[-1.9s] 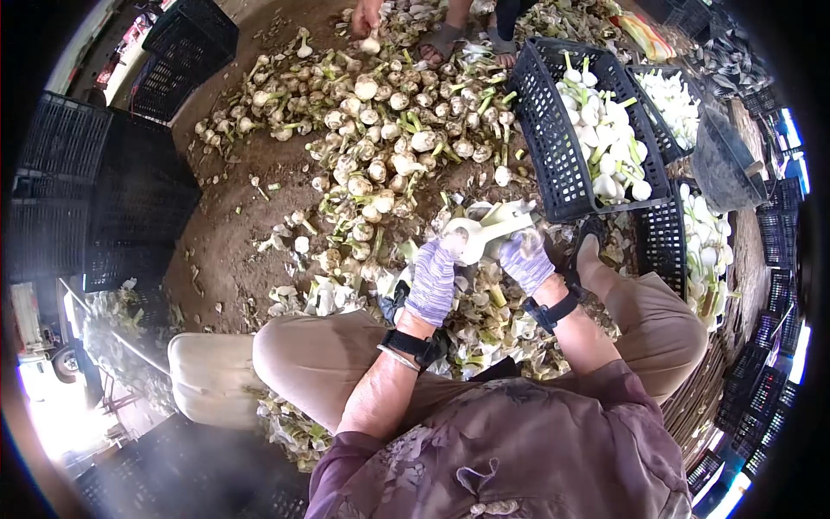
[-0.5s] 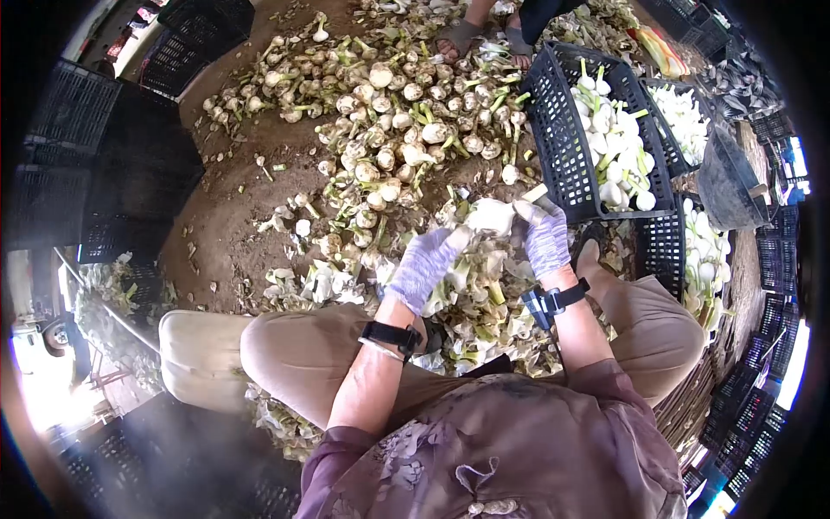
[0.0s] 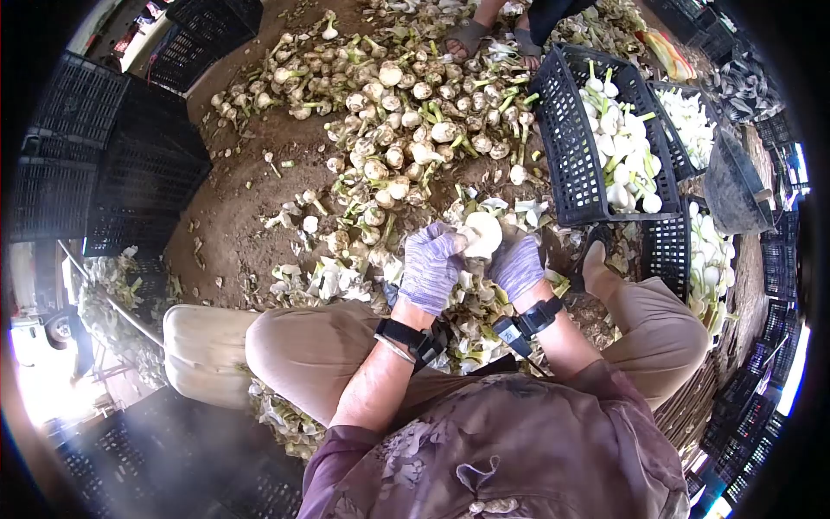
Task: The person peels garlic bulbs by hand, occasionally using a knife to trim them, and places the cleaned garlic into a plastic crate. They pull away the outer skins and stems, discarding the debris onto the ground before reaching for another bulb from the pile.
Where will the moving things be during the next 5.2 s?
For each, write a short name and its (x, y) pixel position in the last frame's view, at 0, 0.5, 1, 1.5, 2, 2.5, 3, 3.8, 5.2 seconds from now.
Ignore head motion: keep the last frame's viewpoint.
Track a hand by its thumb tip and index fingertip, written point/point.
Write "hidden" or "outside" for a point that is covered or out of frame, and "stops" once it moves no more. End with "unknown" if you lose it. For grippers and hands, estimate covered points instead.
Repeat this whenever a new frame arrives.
garlic bulb with stem: (481, 234) (510, 205) hidden hidden hidden hidden hidden hidden hidden
garlic bulb with stem: hidden hidden hidden (409, 189) (438, 221) (444, 229) (444, 244) (470, 241) (490, 209)
left hand: (463, 239)/(459, 235) (482, 258)/(480, 249) (473, 272)/(466, 265) (419, 220)/(394, 191) (456, 238)/(435, 204) (426, 225)/(438, 204) (419, 225)/(442, 237) (431, 227)/(420, 215) (457, 238)/(454, 241)
right hand: (499, 220)/(482, 214) (530, 196)/(512, 193) (410, 176)/(403, 162) (424, 170)/(424, 167) (455, 197)/(452, 194) (465, 228)/(459, 212) (465, 234)/(457, 220) (485, 214)/(482, 210) (519, 202)/(514, 198)

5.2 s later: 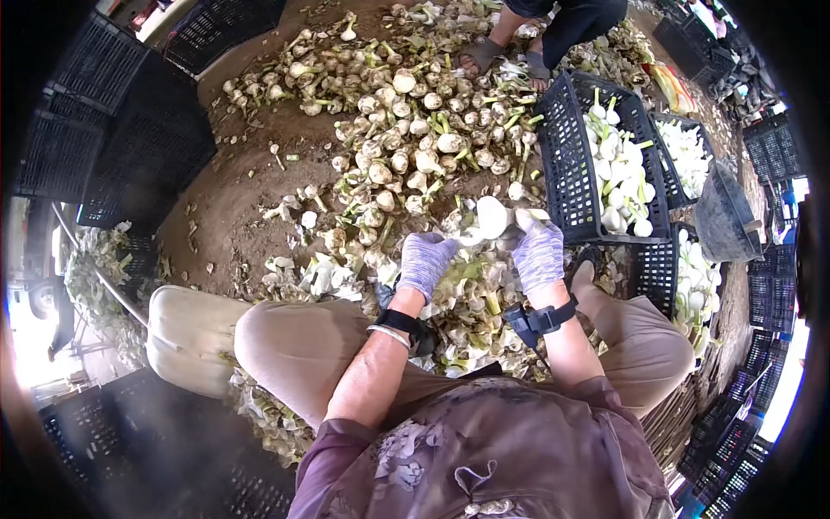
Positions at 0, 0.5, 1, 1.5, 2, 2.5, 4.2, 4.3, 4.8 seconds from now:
garlic bulb with stem: (492, 217) (547, 216) hidden hidden hidden hidden hidden hidden hidden
garlic bulb with stem: hidden hidden hidden (484, 169) (480, 222) (523, 251) (524, 247) (513, 258) (539, 207)
left hand: (457, 242)/(453, 246) (434, 231)/(431, 237) (474, 269)/(477, 258) (474, 233)/(471, 217) (485, 235)/(468, 194) (519, 272)/(534, 226) (528, 263)/(517, 219) (499, 245)/(495, 212) (424, 229)/(410, 198)
right hand: (520, 212)/(516, 208) (568, 208)/(555, 207) (501, 160)/(503, 147) (488, 170)/(487, 157) (509, 211)/(502, 204) (538, 233)/(533, 241) (546, 240)/(535, 229) (542, 247)/(533, 241) (567, 205)/(553, 203)

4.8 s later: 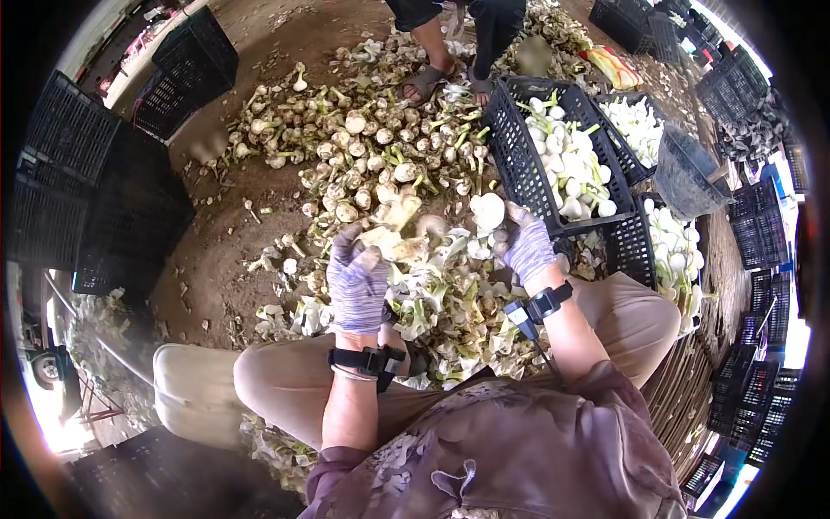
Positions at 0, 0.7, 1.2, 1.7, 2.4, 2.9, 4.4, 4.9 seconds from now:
garlic bulb with stem: (488, 211) (563, 189) hidden hidden hidden hidden hidden hidden
garlic bulb with long green stem: (384, 234) (384, 234) (384, 234) (407, 248) (424, 251) (413, 259) (443, 247) (468, 228)
left hand: (379, 251)/(364, 227) (456, 291)/(457, 278) (409, 280)/(404, 269) (406, 257)/(388, 226) (427, 261)/(413, 235) (408, 249)/(418, 252) (420, 246)/(422, 245) (401, 264)/(402, 245)
right hand: (512, 204)/(500, 206) (580, 179)/(568, 177) (393, 220)/(398, 215) (431, 212)/(421, 199) (446, 239)/(442, 233) (430, 259)/(426, 241) (466, 232)/(463, 229) (488, 226)/(472, 224)

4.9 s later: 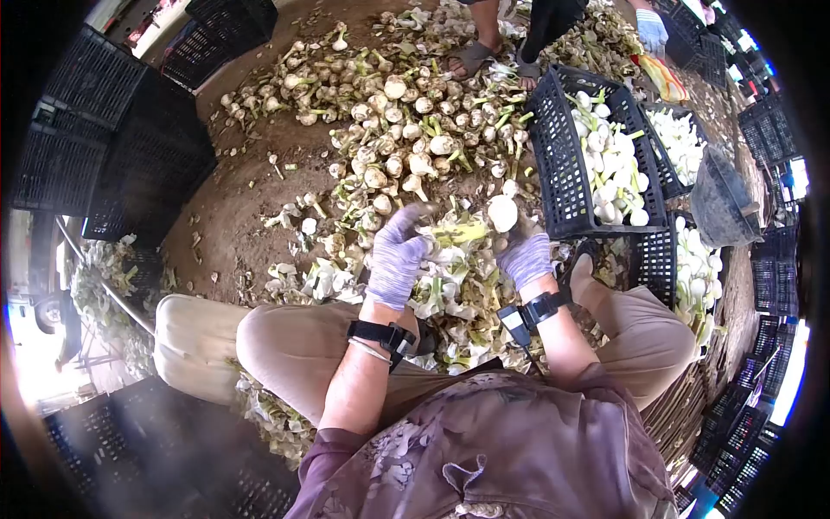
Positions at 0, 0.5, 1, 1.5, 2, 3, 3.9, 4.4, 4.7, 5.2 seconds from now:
garlic bulb with long green stem: (502, 213) (488, 230) (499, 231) (625, 165) (630, 165) hidden hidden hidden hidden hidden
small white garlic bulb: (510, 188) (510, 188) (510, 188) (510, 188) (498, 197) (467, 236) (452, 234) (496, 227) (496, 223) (590, 161)
left hand: (431, 240)/(434, 221) (472, 248)/(473, 246) (471, 240)/(472, 233) (489, 289)/(496, 278) (471, 243)/(468, 228) (476, 252)/(463, 203) (434, 218)/(456, 227) (404, 220)/(395, 205) (472, 250)/(467, 247) (455, 274)/(456, 260)
right hand: (523, 214)/(507, 209) (510, 219)/(501, 213) (519, 219)/(503, 216) (608, 173)/(597, 168) (494, 205)/(496, 187) (493, 225)/(488, 213) (490, 230)/(494, 206) (519, 215)/(513, 221) (520, 213)/(512, 219) (614, 166)/(607, 164)

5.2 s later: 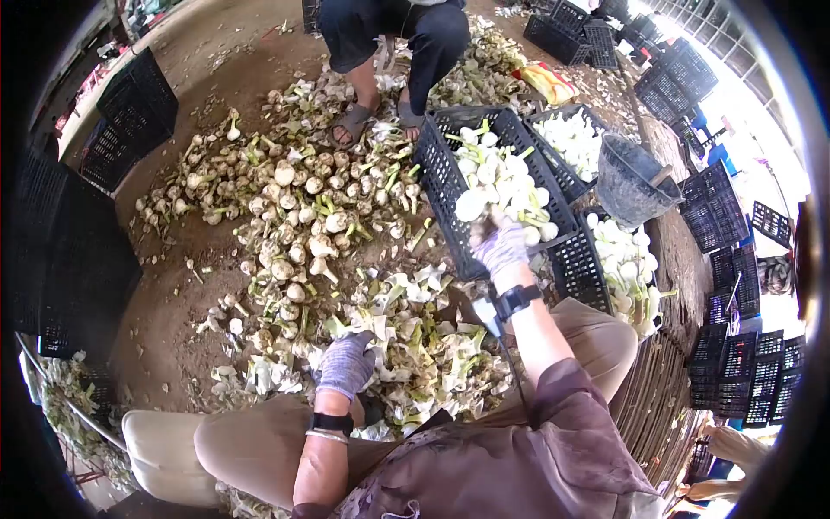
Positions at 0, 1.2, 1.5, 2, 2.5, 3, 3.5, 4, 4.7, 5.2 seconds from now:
large garlic bulb with stem: hidden (245, 320) (241, 303) (270, 321) (347, 331) (367, 325) (391, 331) (357, 334) (342, 332) (337, 335)
left hand: (369, 350)/(367, 336) (233, 318)/(239, 307) (254, 316)/(222, 263) (312, 352)/(239, 246) (358, 349)/(339, 284) (363, 344)/(333, 262) (419, 361)/(379, 280) (330, 329)/(345, 284) (375, 352)/(330, 304) (344, 344)/(325, 296)
right hand: (498, 201)/(490, 202) (339, 294)/(335, 292) (265, 273)/(267, 277) (304, 290)/(293, 261) (362, 306)/(354, 290) (405, 305)/(391, 295) (399, 298)/(394, 288) (406, 317)/(400, 299) (371, 315)/(367, 314) (368, 330)/(368, 311)

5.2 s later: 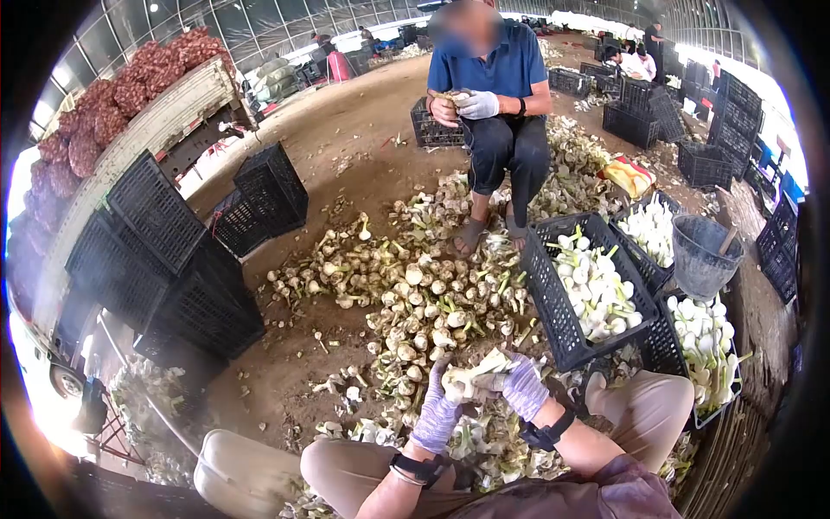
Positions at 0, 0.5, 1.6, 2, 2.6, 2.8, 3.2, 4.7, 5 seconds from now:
large garlic bulb with stem: (458, 384) (458, 386) (511, 350) (501, 359) (503, 368) (495, 379) stops
left hand: (464, 387)/(452, 360) (433, 375)/(462, 374) (434, 396)/(434, 380) (504, 389)/(483, 381) (497, 395)/(498, 391) (488, 380)/(492, 394) (483, 387)/(490, 402) (477, 390)/(483, 389) (479, 383)/(483, 388)
right hand: (481, 380)/(482, 369) (478, 378)/(476, 357) (530, 337)/(525, 341) (525, 346)/(519, 352) (525, 351)/(511, 354) (519, 358)/(513, 360) stops

